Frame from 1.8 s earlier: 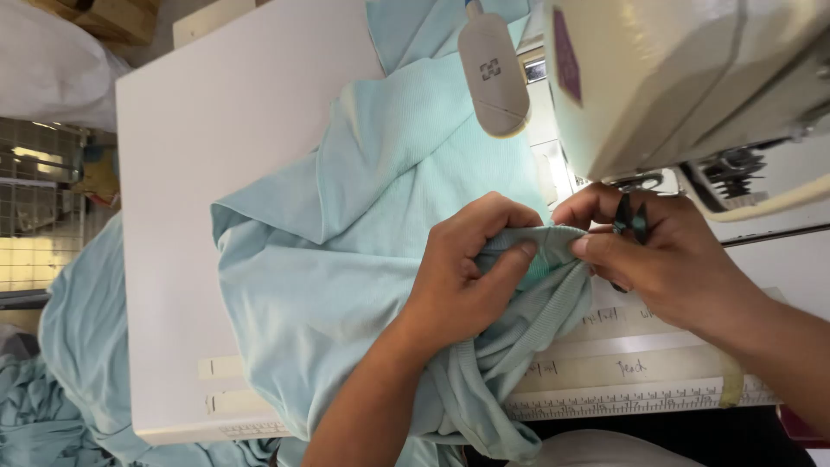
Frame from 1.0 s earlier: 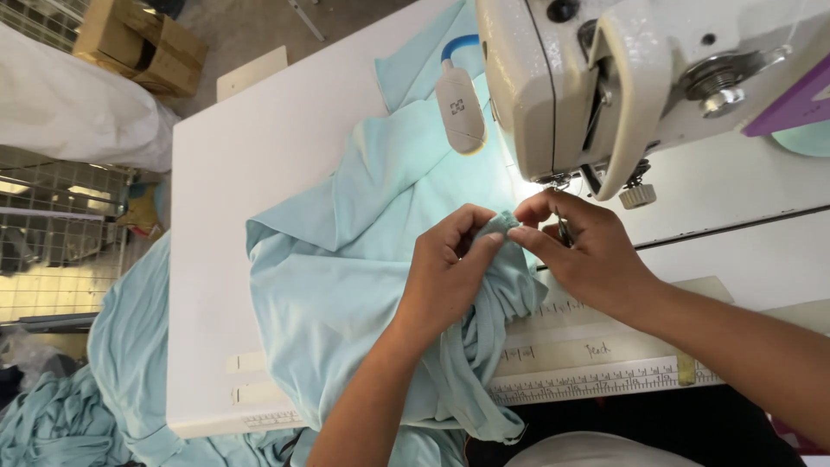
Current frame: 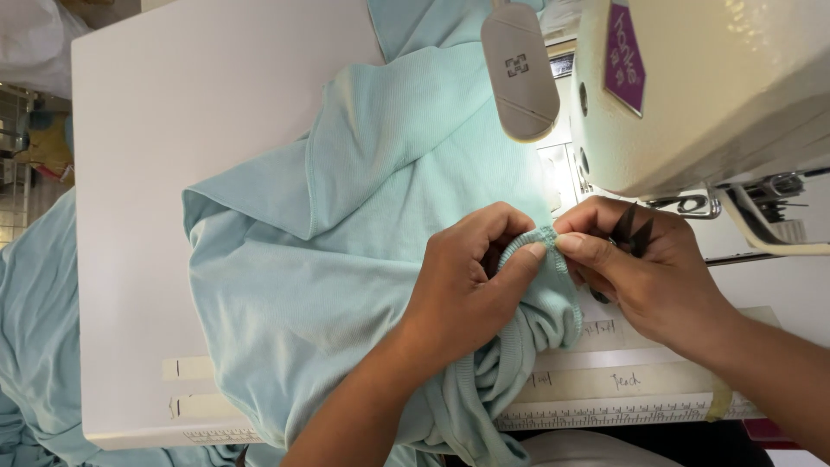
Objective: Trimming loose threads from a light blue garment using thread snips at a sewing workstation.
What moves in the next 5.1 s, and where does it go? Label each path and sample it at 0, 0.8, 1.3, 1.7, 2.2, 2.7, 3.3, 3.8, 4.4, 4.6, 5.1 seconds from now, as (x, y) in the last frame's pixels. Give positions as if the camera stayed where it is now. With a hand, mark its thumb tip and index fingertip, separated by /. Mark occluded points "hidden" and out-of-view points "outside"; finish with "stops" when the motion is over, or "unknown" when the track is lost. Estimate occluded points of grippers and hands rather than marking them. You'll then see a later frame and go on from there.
black thread snips: (624, 244) (622, 253) (641, 252) (625, 274) (625, 273) (621, 281) (605, 272) (593, 265) (594, 259) (607, 242) (612, 266)
left hand: (539, 243)/(532, 257) (537, 260)/(541, 268) (525, 249)/(530, 257) (528, 253)/(527, 245) (542, 252)/(541, 263) (543, 261)/(538, 256) (544, 256)/(552, 259) (542, 253)/(546, 256) (544, 251)/(547, 255) (545, 253)/(549, 259) (544, 263)/(547, 268)
right hand: (564, 238)/(558, 250) (564, 261)/(560, 270) (575, 251)/(569, 251) (566, 244)/(559, 244) (572, 242)/(566, 256) (570, 250)/(563, 258) (587, 250)/(588, 271) (569, 267)/(555, 252) (578, 261)/(574, 272) (594, 248)/(574, 251) (570, 253)/(569, 265)

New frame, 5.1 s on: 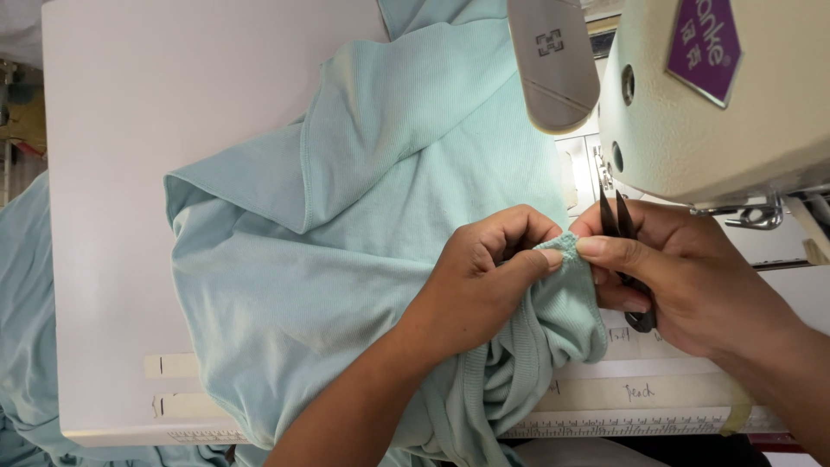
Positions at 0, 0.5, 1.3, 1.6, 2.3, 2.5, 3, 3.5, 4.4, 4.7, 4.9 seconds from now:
black thread snips: (626, 259) (629, 261) (601, 258) (597, 255) (623, 242) (621, 255) (623, 257) (623, 252) (629, 248) stops
left hand: (557, 254)/(560, 260) (560, 267)/(556, 270) (557, 250)/(553, 250) (558, 254)/(551, 253) (573, 259)/(553, 267) (562, 267)/(557, 270) (569, 265)/(558, 270) (558, 261)/(567, 276) (559, 267)/(561, 273) (559, 264)/(561, 264) (561, 263)/(560, 263)
right hand: (581, 244)/(581, 256) (579, 254)/(584, 274) (582, 266)/(573, 230) (584, 266)/(573, 235) (585, 245)/(593, 271) (578, 250)/(582, 277) (581, 247)/(586, 276) (580, 254)/(587, 278) (587, 253)/(593, 273) stops

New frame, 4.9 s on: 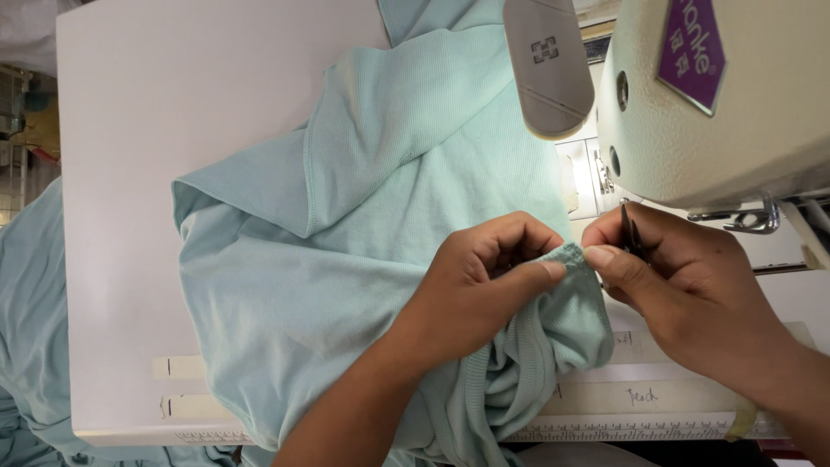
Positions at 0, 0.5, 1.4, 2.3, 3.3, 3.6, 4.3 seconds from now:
black thread snips: (634, 246) (629, 269) (606, 274) (592, 297) (592, 307) stops
left hand: (561, 267)/(561, 267) (557, 250)/(549, 259) (536, 256)/(522, 266) (530, 238)/(540, 248) (544, 248)/(550, 255) (544, 247)/(554, 256) (546, 249)/(560, 255)
right hand: (590, 250)/(594, 271) (575, 255)/(572, 257) (562, 238)/(587, 273) (572, 253)/(549, 303) (570, 254)/(560, 305) (572, 257)/(567, 308) (575, 260)/(569, 310)

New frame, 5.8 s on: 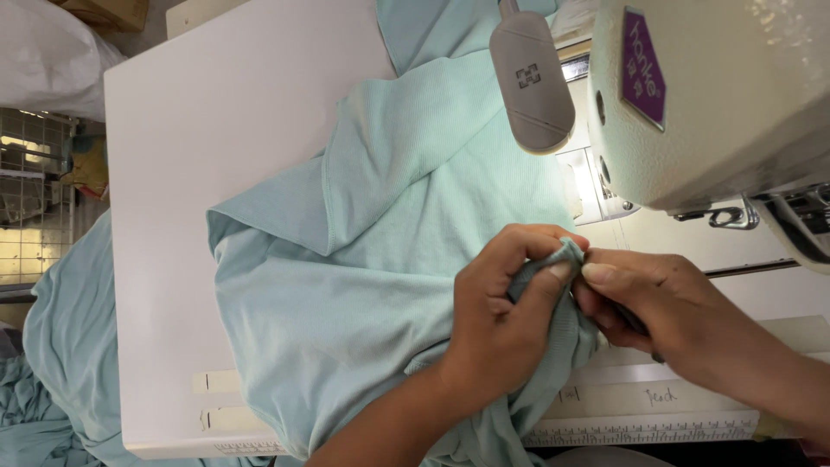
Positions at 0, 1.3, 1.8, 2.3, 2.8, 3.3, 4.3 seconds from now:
black thread snips: (626, 314) (649, 323) (621, 321) (615, 321) (615, 323) (616, 327) (625, 323)
left hand: (560, 257)/(572, 262) (536, 260)/(546, 269) (545, 266)/(557, 269) (549, 269)/(562, 277) (559, 272)/(568, 274) stops
right hand: (593, 268)/(605, 321) (622, 303)/(581, 304) (590, 276)/(577, 329) (587, 278)/(580, 325) (592, 273)/(586, 328) (589, 277)/(599, 330) (593, 272)/(606, 335)

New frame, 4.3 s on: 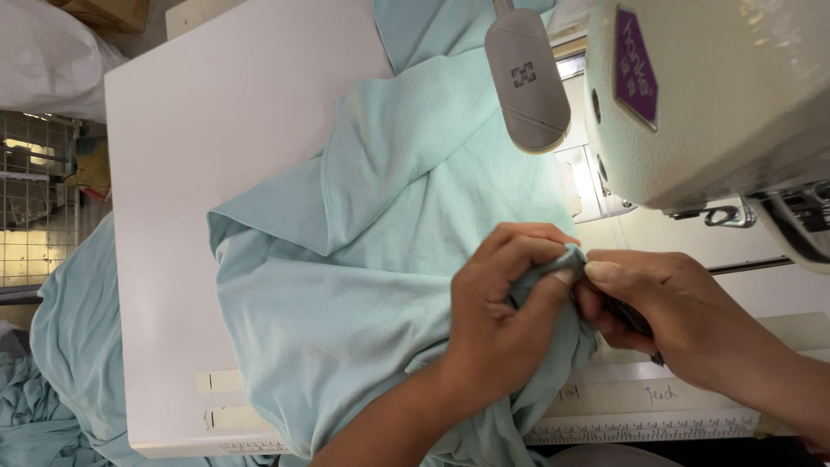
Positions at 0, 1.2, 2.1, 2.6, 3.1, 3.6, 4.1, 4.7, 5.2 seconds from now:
black thread snips: (628, 314) (641, 251) (656, 329) (651, 255) (636, 254) (637, 266) (641, 267) (655, 262) (641, 264)
left hand: (566, 264)/(573, 267) (563, 263)/(571, 268) (520, 234)/(537, 228) (558, 263)/(570, 260) (558, 268)/(559, 271) (561, 273)/(561, 278) (575, 286)/(563, 271) (543, 266)/(569, 260) (549, 259)/(558, 267)
right hand: (596, 264)/(609, 327) (589, 262)/(586, 274) (601, 342)/(546, 310) (587, 254)/(591, 272) (580, 258)/(586, 277) (579, 263)/(583, 282) (587, 258)/(585, 274) (597, 258)/(598, 281) (584, 259)/(577, 276)

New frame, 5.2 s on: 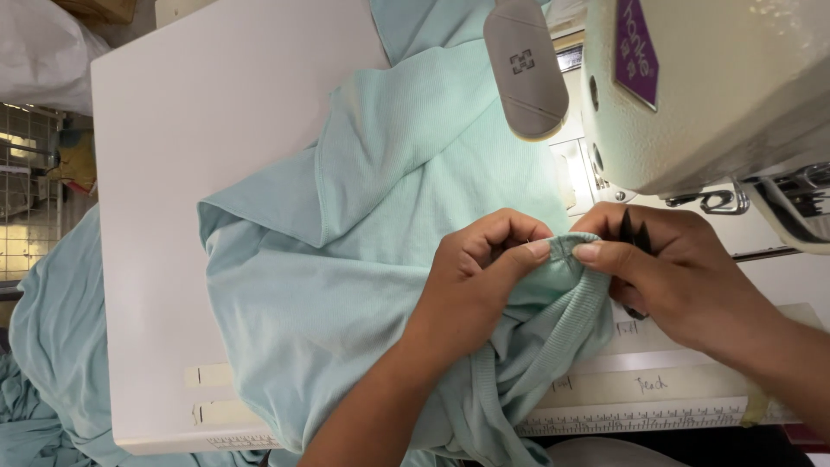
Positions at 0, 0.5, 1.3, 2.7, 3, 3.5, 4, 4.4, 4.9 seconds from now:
light blue ribbed garment: (392, 246) (392, 248) (392, 242) (393, 215) (392, 215) (391, 217) (393, 216) (388, 235) (428, 298)
black thread snips: (635, 252) (629, 255) (628, 248) (624, 237) (625, 236) (633, 230) (635, 229) (615, 311) (702, 312)
left hand: (547, 244)/(555, 253) (554, 259)/(559, 268) (531, 228)/(534, 241) (546, 224)/(531, 244) (544, 224)/(538, 241) (555, 232)/(545, 227) (544, 231)/(558, 237) (520, 216)/(532, 215) (648, 354)/(592, 277)
right hand: (579, 247)/(573, 264) (582, 249)/(577, 260) (577, 249)/(574, 265) (571, 236)/(570, 247) (574, 235)/(571, 242) (576, 227)/(573, 245) (576, 229)/(576, 245) (563, 309)/(551, 286) (642, 293)/(624, 306)

